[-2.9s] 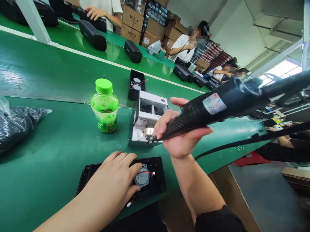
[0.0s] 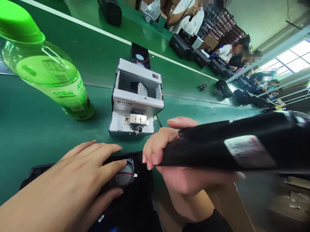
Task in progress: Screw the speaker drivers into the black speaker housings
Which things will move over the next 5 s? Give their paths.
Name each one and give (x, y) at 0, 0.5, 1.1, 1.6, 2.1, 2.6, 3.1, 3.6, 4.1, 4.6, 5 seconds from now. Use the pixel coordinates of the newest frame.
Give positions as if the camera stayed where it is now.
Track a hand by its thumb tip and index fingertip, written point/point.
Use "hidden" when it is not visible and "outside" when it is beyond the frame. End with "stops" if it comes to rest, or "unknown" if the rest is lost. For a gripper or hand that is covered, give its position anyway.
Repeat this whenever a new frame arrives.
black electric screwdriver: (225, 146) (223, 141) outside (285, 137) (251, 132) (244, 129) (231, 127) (211, 126) (210, 127) (217, 124) hidden
left hand: (114, 176)/(125, 166) (105, 168)/(125, 168) (126, 156)/(124, 163) (121, 154)/(119, 162) (115, 152)/(115, 162) (115, 154)/(116, 164) (113, 157)/(114, 165) (114, 158)/(115, 167) (139, 145)/(135, 152) (145, 126)/(152, 109) (175, 195)/(161, 208)

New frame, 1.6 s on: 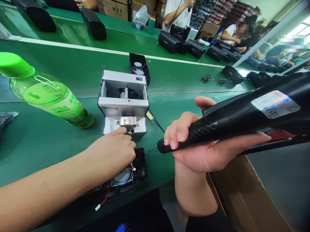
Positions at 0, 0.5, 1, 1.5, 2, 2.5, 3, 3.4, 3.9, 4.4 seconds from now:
black electric screwdriver: (240, 116) (217, 116) (214, 115) (204, 115) (189, 117) (188, 118) (196, 114) hidden hidden hidden
left hand: (123, 156)/(120, 163) (116, 154)/(117, 163) (117, 156)/(118, 165) (115, 159)/(114, 166) (116, 159)/(117, 168) (128, 144)/(127, 152) (129, 126)/(136, 110) (153, 186)/(146, 200) (131, 213)/outside (119, 180)/(123, 170)
right hand: (299, 126)/(198, 101) (266, 112)/(187, 106) (249, 112)/(180, 106) (225, 115)/(175, 107) (202, 120)/(169, 107) (205, 121)/(168, 106) (229, 114)/(179, 101) unknown

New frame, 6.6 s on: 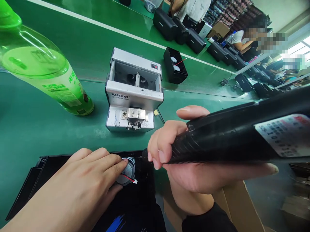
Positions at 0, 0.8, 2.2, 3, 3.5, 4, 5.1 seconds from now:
left hand: (120, 177)/(128, 171) (118, 174)/(126, 172) (121, 174)/(126, 174) (120, 173)/(126, 173) (121, 173)/(126, 173) (120, 177)/(126, 178) (105, 211)/(124, 192)

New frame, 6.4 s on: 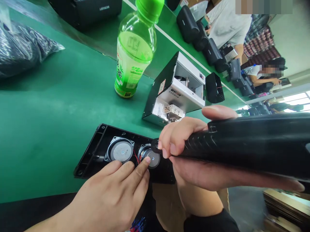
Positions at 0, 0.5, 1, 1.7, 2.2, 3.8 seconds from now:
black electric screwdriver: hidden hidden (268, 126) outside hidden hidden
left hand: (138, 184)/(147, 174) (132, 177)/(143, 173) (125, 157)/(129, 153) (123, 153)/(128, 149) (126, 152)/(126, 149) (159, 182)/(151, 191)

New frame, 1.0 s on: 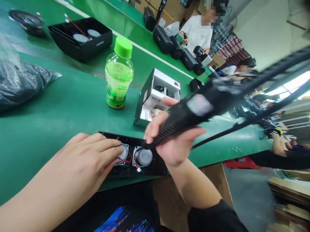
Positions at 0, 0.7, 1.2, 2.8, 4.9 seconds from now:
black electric screwdriver: (189, 115) (213, 86) (210, 174) hidden (250, 138)
left hand: (120, 156)/(124, 154) (119, 154)/(123, 152) (121, 152)/(122, 152) (151, 172)/(145, 182) (131, 167)/(126, 172)
right hand: (235, 129)/(169, 102) (299, 77)/(196, 78) (169, 187)/(206, 162) unknown

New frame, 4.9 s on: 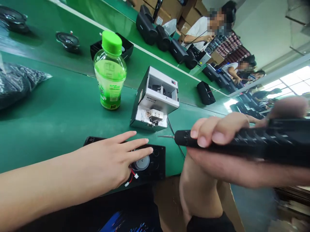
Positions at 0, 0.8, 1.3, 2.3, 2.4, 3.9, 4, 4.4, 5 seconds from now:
black electric screwdriver: (254, 142) (243, 88) (227, 79) hidden hidden hidden hidden outside (244, 77)
left hand: (127, 172)/(122, 177) (133, 180)/(129, 177) (135, 173)/(127, 173) (142, 113)/(142, 117) (127, 127)/(133, 129) (106, 168)/(116, 154) (105, 168)/(116, 155) (105, 169)/(114, 157) (99, 163)/(113, 152)

